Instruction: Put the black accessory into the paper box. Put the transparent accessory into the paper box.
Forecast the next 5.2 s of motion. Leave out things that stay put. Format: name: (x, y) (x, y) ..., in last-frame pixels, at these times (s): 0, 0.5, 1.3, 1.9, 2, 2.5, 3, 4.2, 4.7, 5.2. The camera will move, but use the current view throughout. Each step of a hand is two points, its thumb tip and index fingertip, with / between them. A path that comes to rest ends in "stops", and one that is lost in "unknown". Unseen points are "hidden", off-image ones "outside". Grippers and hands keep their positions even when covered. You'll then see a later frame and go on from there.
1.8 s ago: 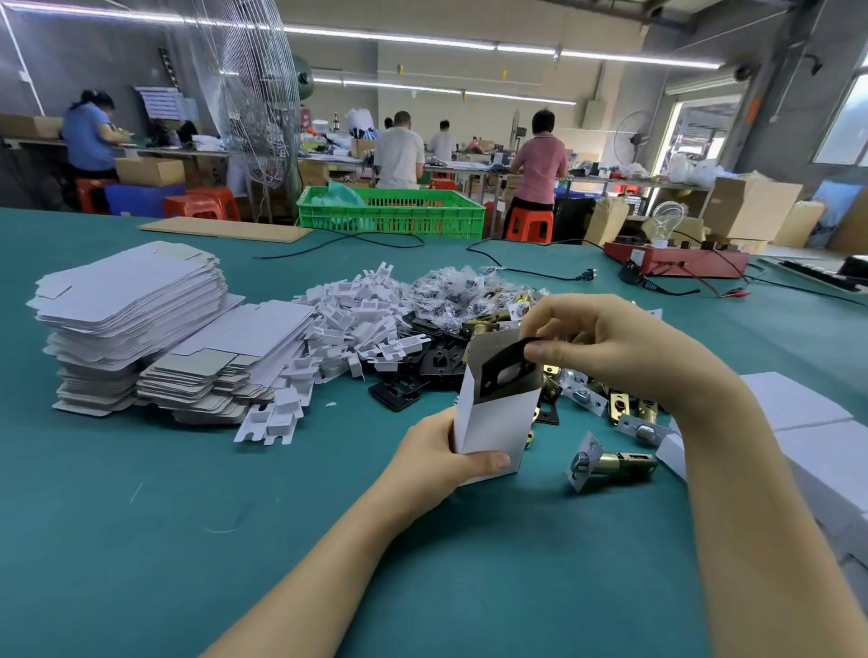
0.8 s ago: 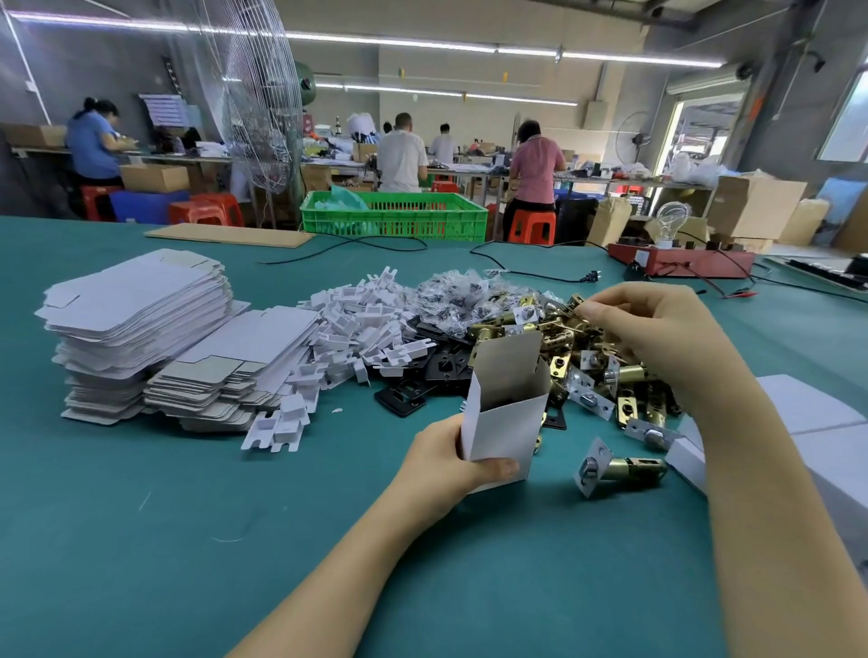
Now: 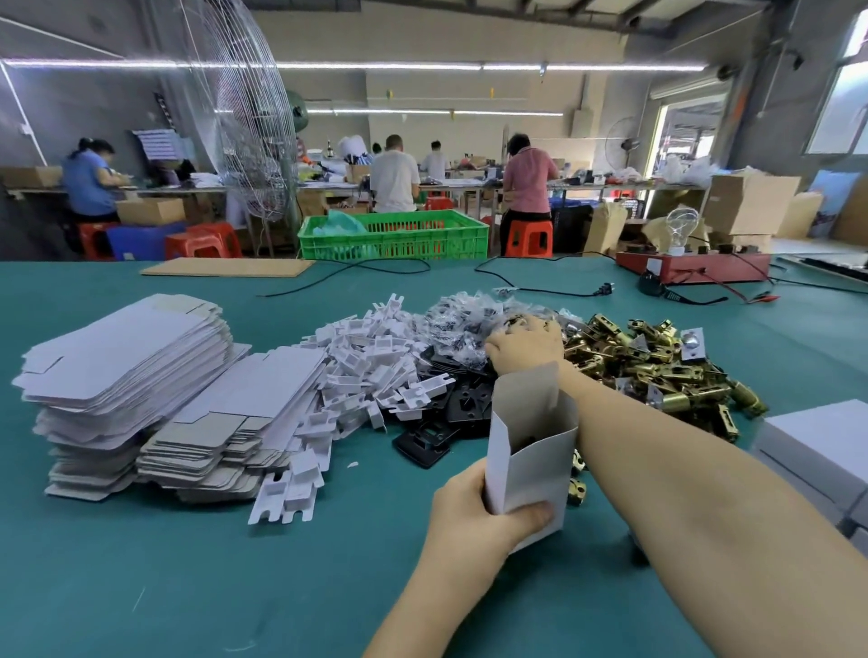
white paper box: (532, 465) (531, 468) (551, 485) (549, 483) (553, 487) (560, 501) (551, 495) (565, 516) stops
small transparent bag of screws: hidden (525, 322) (593, 431) (554, 433) (556, 437) (554, 458) (551, 447) hidden hidden hidden
left hand: (546, 511)/(544, 478) (552, 516)/(542, 472) (575, 538)/(561, 489) (575, 532)/(568, 487) (581, 530)/(573, 480) (539, 449)/(583, 455) (534, 436)/(561, 439) (556, 448)/(561, 445) (534, 440)/(538, 417) (531, 440)/(555, 448)
right hand: (492, 340)/(490, 353) (532, 309)/(529, 309) (601, 411)/(595, 398) (610, 382)/(612, 390) (588, 415)/(597, 426) (569, 458)/(570, 444) (606, 408)/(548, 421) (607, 435)/(585, 447) (586, 435)/(580, 425) (590, 450)/(571, 439)

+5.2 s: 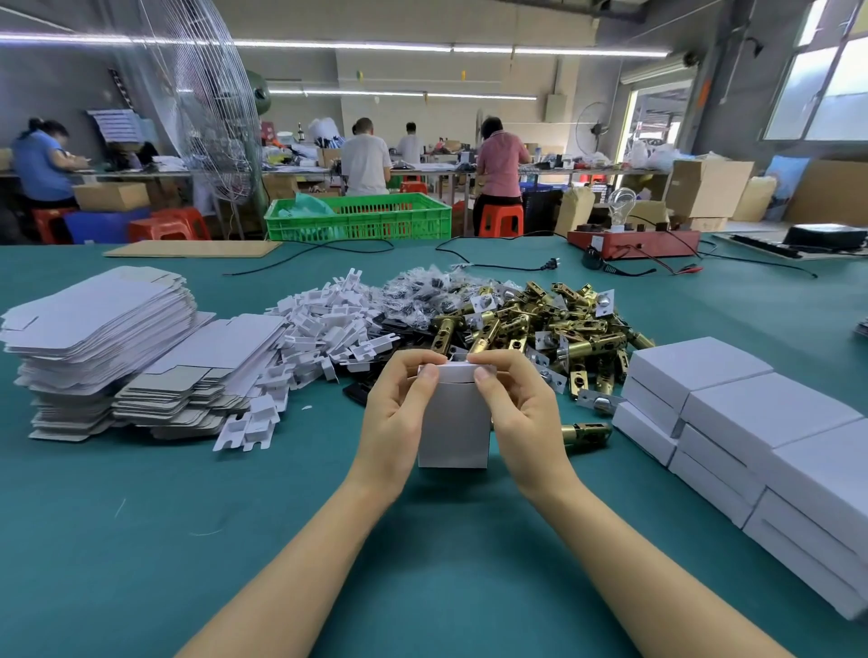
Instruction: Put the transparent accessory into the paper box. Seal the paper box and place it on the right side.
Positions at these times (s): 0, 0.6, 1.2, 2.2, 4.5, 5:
white paper box: (454, 418) (454, 418) (456, 413) (691, 307) (709, 349) (709, 349)
white paper box: (208, 350) (208, 350) (208, 350) (208, 350) hidden (425, 334)
left hand: (436, 364)/(449, 365) (439, 383)/(446, 375) (450, 401)/(446, 381) (403, 364)/(427, 396) unknown
right hand: (478, 368)/(465, 361) (475, 383)/(467, 375) (463, 379)/(482, 356) (724, 287)/(754, 300) unknown

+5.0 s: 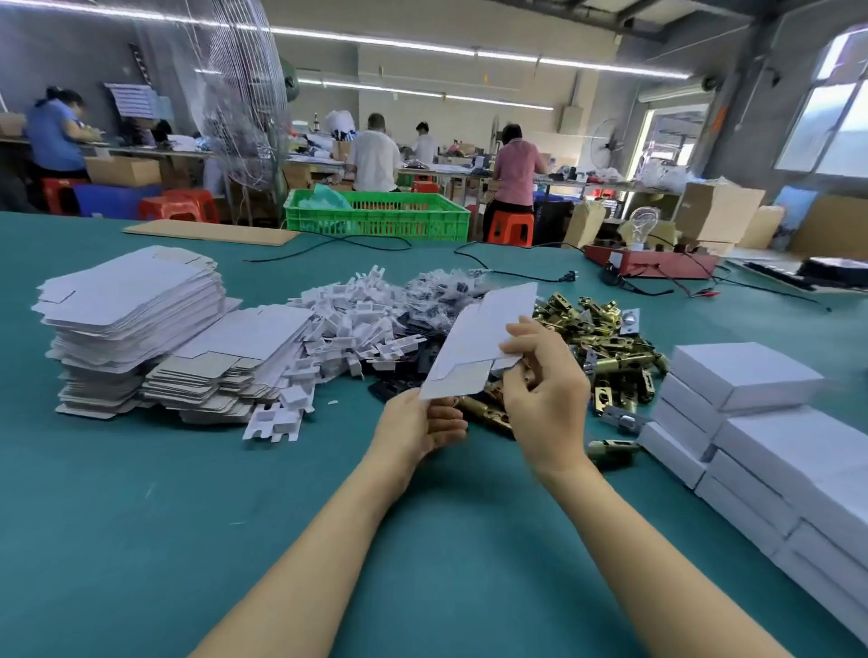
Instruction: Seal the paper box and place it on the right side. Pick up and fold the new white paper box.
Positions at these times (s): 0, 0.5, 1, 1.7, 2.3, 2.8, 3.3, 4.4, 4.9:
white paper box: (477, 341) (474, 371) (478, 363) (527, 354) (507, 339) (542, 370) (528, 385) (570, 356) (533, 371)
left hand: (431, 384)/(452, 405) (448, 399)/(437, 371) (446, 390)/(430, 363) (498, 392)/(510, 375) (471, 386)/(462, 380) (491, 406)/(510, 375) (530, 427)/(528, 343) (553, 423)/(503, 330) (508, 404)/(506, 364)
right hand: (519, 364)/(505, 351) (510, 397)/(489, 377) (485, 418)/(499, 373) (503, 377)/(494, 353) (531, 352)/(562, 318) (509, 371)/(542, 350) (495, 386)/(521, 382) (543, 341)/(574, 324) (538, 344)/(541, 324)

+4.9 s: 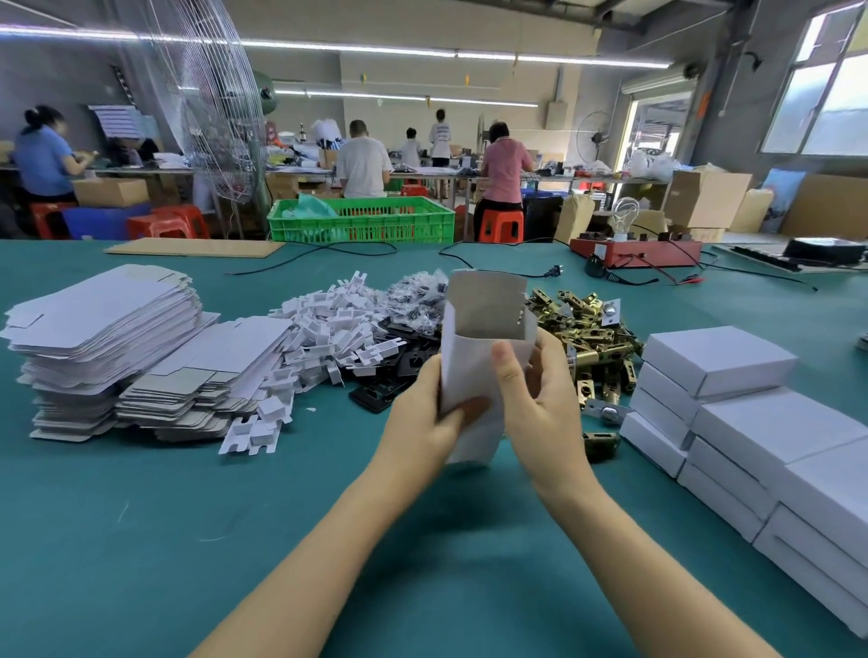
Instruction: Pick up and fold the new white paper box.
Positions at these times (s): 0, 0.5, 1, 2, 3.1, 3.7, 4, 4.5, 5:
white paper box: (483, 369) (473, 377) (476, 374) (477, 403) (491, 438) (481, 434) (474, 434) (483, 432) (492, 431)
left hand: (479, 403)/(473, 363) (466, 369)/(467, 336) (472, 366)/(450, 305) (464, 372)/(457, 339) (469, 374)/(472, 352) (457, 337)/(470, 337) (449, 328)/(463, 330) (461, 334)/(475, 337) (472, 342)/(482, 352)
right hand: (497, 341)/(503, 321) (502, 345)/(496, 322) (504, 345)/(501, 315) (499, 357)/(504, 349) (514, 330)/(504, 352) (504, 337)/(498, 339) (500, 338)/(495, 341) (511, 338)/(503, 346) (516, 342)/(508, 349)

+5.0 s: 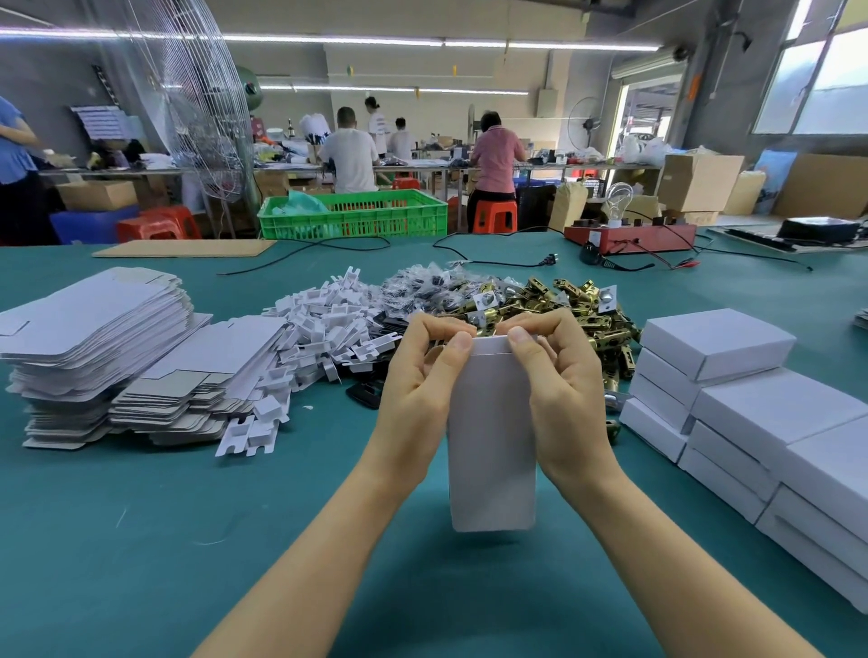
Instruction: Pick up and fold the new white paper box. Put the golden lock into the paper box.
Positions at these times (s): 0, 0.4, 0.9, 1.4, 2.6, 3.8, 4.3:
white paper box: (491, 423) (481, 433) (486, 432) (489, 430) (424, 380) (465, 406) (466, 403)
golden lock latch: (612, 431) (612, 431) (612, 431) (612, 431) (612, 431) (566, 317) (498, 331)
left hand: (467, 333)/(478, 343) (465, 325)/(471, 346) (456, 324)/(477, 338) (477, 346)/(486, 336) (453, 391)/(427, 371) (489, 435)/(475, 400) (486, 430)/(475, 395)
right hand: (513, 332)/(504, 339) (495, 330)/(500, 348) (493, 333)/(485, 337) (506, 328)/(497, 342) (465, 399)/(448, 380) (607, 289)/(598, 316) (493, 289)/(523, 327)

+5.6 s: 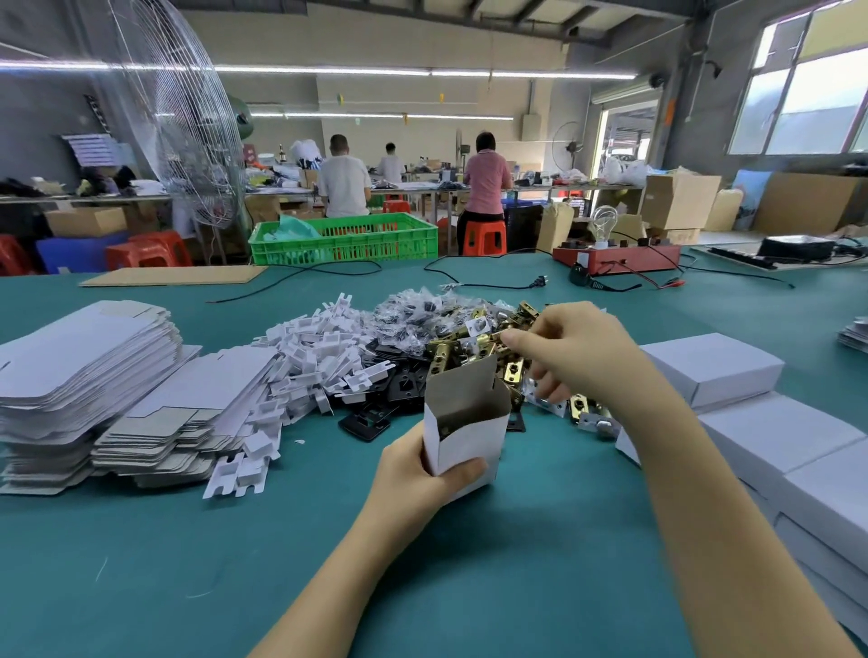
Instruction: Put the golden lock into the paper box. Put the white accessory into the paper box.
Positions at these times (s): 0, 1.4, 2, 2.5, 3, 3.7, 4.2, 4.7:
golden lock latch: (461, 425) hidden hidden hidden (440, 420) (447, 423) (450, 425) (443, 422)
white plastic accessory: hidden hidden hidden (422, 320) (485, 358) hidden hidden hidden
left hand: (481, 463)/(476, 426) (472, 464)/(469, 432) (470, 462)/(468, 434) (475, 468)/(468, 434) (482, 470)/(478, 427) (479, 471)/(472, 429) (480, 470)/(473, 435) (477, 468)/(464, 439)

